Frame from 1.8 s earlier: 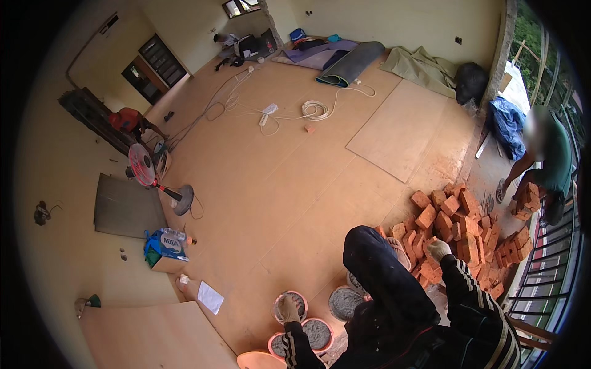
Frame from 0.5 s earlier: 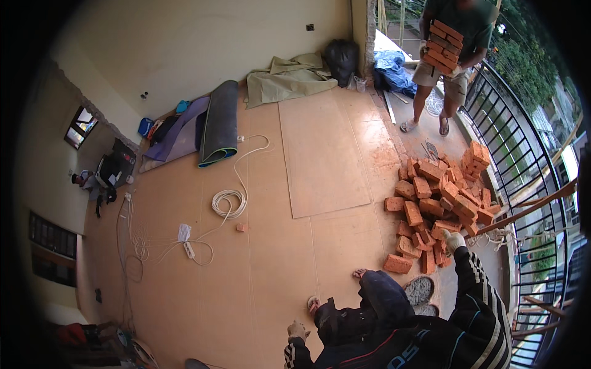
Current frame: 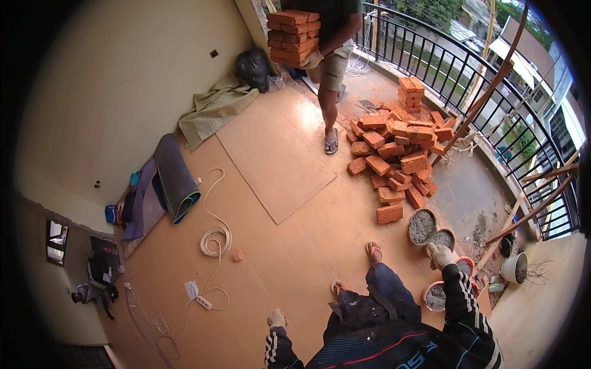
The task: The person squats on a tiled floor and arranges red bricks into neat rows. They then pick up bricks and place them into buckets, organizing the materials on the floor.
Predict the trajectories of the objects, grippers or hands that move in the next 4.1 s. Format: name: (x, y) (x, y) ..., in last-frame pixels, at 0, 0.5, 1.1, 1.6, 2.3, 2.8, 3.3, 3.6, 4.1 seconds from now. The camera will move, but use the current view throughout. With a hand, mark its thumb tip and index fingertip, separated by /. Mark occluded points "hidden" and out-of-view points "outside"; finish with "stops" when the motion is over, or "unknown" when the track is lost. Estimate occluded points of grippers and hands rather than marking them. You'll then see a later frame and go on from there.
red clay brick: (372, 122) (372, 122) (372, 122) (372, 122) (372, 122) (372, 122) (372, 122) (368, 126) (327, 140)
left hand: (277, 309)/(281, 313) (351, 278)/(350, 284) (314, 228)/(317, 232) (261, 199)/(264, 200) (271, 122)/(270, 125) (284, 66)/(282, 68) (318, 93)/(318, 97) (325, 96)/(330, 99) (334, 103)/(340, 106)
right hand: (430, 244)/(431, 257) (415, 318)/(416, 320) (430, 206)/(435, 210) (323, 151)/(326, 155) (316, 120)/(321, 131) (298, 97)/(299, 102) (349, 122)/(359, 135) (373, 133)/(381, 141) (312, 144)/(326, 150)

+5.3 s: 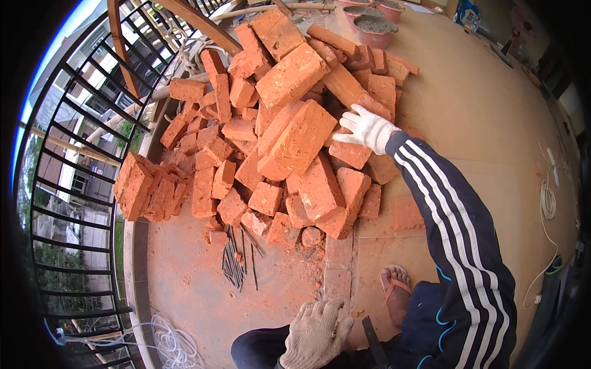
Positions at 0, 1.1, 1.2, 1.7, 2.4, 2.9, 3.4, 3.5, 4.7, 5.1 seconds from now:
red clay brick: (352, 148) (415, 236) (411, 237) (422, 250) (422, 250) (422, 250) (422, 250) (422, 250) hidden hidden
red clay brick: (319, 187) (319, 187) (319, 187) (311, 185) (319, 211) (384, 238) (440, 215) stops
red clay brick: (347, 203) (347, 203) (347, 203) (347, 203) (347, 203) (347, 203) (347, 203) (347, 203) (400, 231) (401, 226)
left hand: (348, 321)/(339, 303) (363, 315)/(356, 294) (366, 309)/(358, 289) (371, 294)/(362, 285) (356, 336)/(350, 317) (358, 346)/(348, 328) (359, 339)/(351, 319) (363, 334)/(355, 316) (359, 331)/(363, 309) (355, 325)/(355, 301)
right hand: (368, 138)/(339, 133) (416, 256)/(410, 235) (413, 256)/(409, 234) (307, 216)/(312, 175) (329, 229)/(322, 200) (382, 255)/(396, 212) (425, 215)/(448, 191) (426, 210)/(450, 193) (394, 230)/(429, 211) (392, 222)/(426, 207)

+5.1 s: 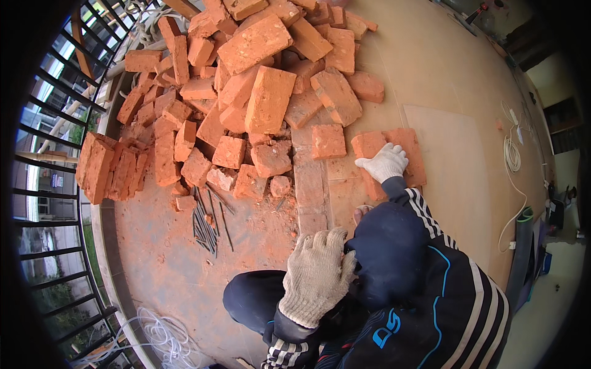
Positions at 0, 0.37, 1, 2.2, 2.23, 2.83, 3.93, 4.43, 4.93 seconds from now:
red clay brick: (409, 155) (409, 155) (405, 161) (412, 170) stops
red clay brick: (371, 161) (379, 152) (378, 161) stops
greyish red clay brick: (336, 96) (336, 96) (336, 96) (333, 93) (333, 92) (388, 124) (398, 136) stops
orange clay brick: (270, 101) (270, 101) (270, 101) (270, 101) (270, 101) (270, 101) (266, 96) (257, 100) (382, 159)
left hand: (347, 260)/(342, 233) (349, 204)/(337, 185) (372, 161)/(356, 149) (323, 184)/(320, 182) (320, 184)/(317, 182) (368, 175)/(356, 162) (284, 104)/(258, 88) (287, 118)/(243, 98) (390, 181)/(390, 134)
right hand: (360, 163)/(393, 147) (360, 166)/(385, 145) (413, 151)/(411, 147) (327, 113)/(348, 78) (328, 112)/(347, 77) (412, 141)/(391, 100) (398, 215)/(400, 199) (408, 197)/(408, 184) (431, 170)/(434, 151)

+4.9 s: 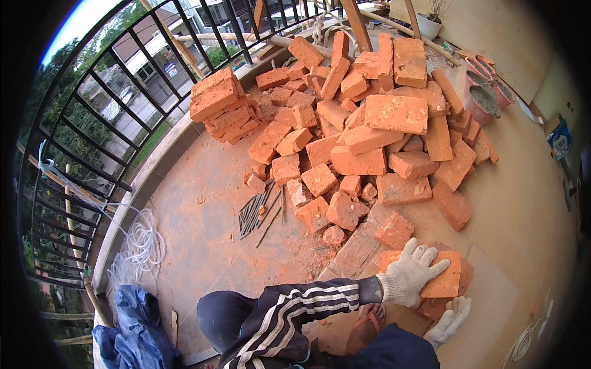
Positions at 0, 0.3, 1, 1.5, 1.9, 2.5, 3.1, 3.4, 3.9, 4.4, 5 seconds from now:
orange clay brick: (422, 274) (427, 305) (423, 302) (423, 304) (427, 302) (428, 299) stops
red clay brick: (452, 205) (452, 205) (452, 205) (452, 205) (452, 205) (452, 205) (452, 205) (445, 201) (469, 225) (470, 278) (458, 289)
left hand: (414, 296)/(443, 259) (424, 321)/(448, 306) (424, 319)/(439, 310) (404, 305)/(401, 273) (412, 297)/(405, 270) (413, 292)/(407, 265) (413, 274)/(406, 242) (282, 304)/(276, 274) (333, 320)/(346, 288) (431, 281)/(444, 251) (430, 281)/(443, 263)
right hand: (451, 311)/(465, 298) (445, 327)/(453, 319) (436, 325)/(443, 321) (453, 317)/(450, 307) (452, 313)/(449, 305) (452, 308)/(452, 302) (462, 227)/(473, 197) (445, 218)/(454, 185) (466, 240)/(472, 209) (458, 288)/(485, 269) (437, 294)/(468, 292)

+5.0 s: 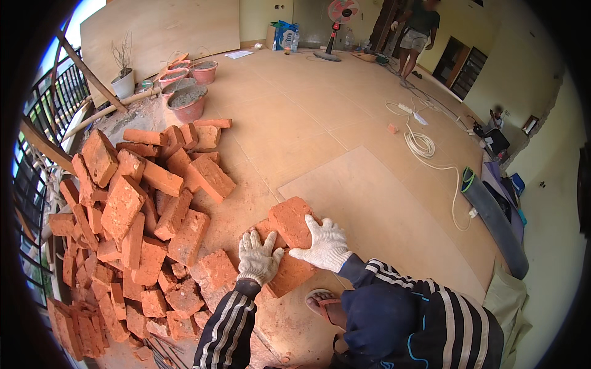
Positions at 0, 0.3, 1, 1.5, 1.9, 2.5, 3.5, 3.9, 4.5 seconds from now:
red clay brick: (211, 178) (211, 178) (214, 174) (219, 181) (246, 228) (268, 242) (275, 255) stops
speckled red clay brick: (123, 208) (123, 208) (123, 208) (123, 208) (123, 208) (123, 208) (123, 208) (125, 199) (182, 258)
left hand: (280, 251)/(269, 231) (270, 251)/(259, 232) outside outside (241, 314)/(216, 308) (290, 279)/(257, 263) (192, 250)/(157, 224) (137, 208)/(111, 181) (171, 279)/(155, 261)
right hand: (292, 252)/(311, 215) (289, 231)/(304, 199) (208, 186)/(215, 153) (228, 191)/(213, 160) (259, 224)/(238, 250) (244, 213)/(233, 204) (274, 171)/(267, 173) (334, 198)/(330, 198) (267, 239)/(234, 181)

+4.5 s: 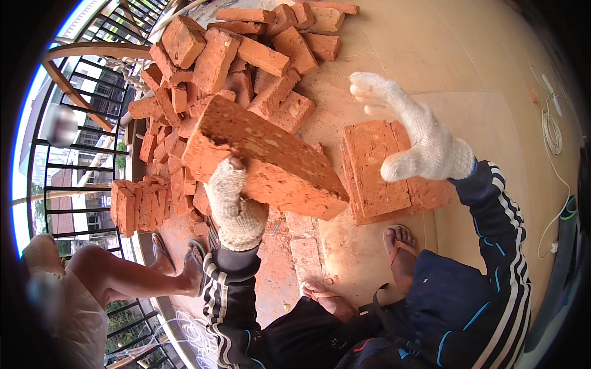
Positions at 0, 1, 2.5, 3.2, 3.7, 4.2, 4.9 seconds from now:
speckled red clay brick: (266, 159) (395, 133) stops
red clay brick: (275, 92) (275, 92) (280, 94) (295, 125) (289, 146) (395, 223) (426, 187)
left hand: (244, 182)/(229, 157) (336, 161)/(324, 149) (297, 101)/(269, 99) (312, 155)/(276, 130) (312, 159)/(273, 136) (367, 256)/(408, 205) (368, 179)/(340, 141)
right hand: (388, 175)/(364, 76) (411, 162)/(379, 119) (473, 143)/(466, 113) (466, 145)/(458, 114) (459, 149)/(453, 115) (471, 182)/(459, 118) (471, 145)/(443, 139)

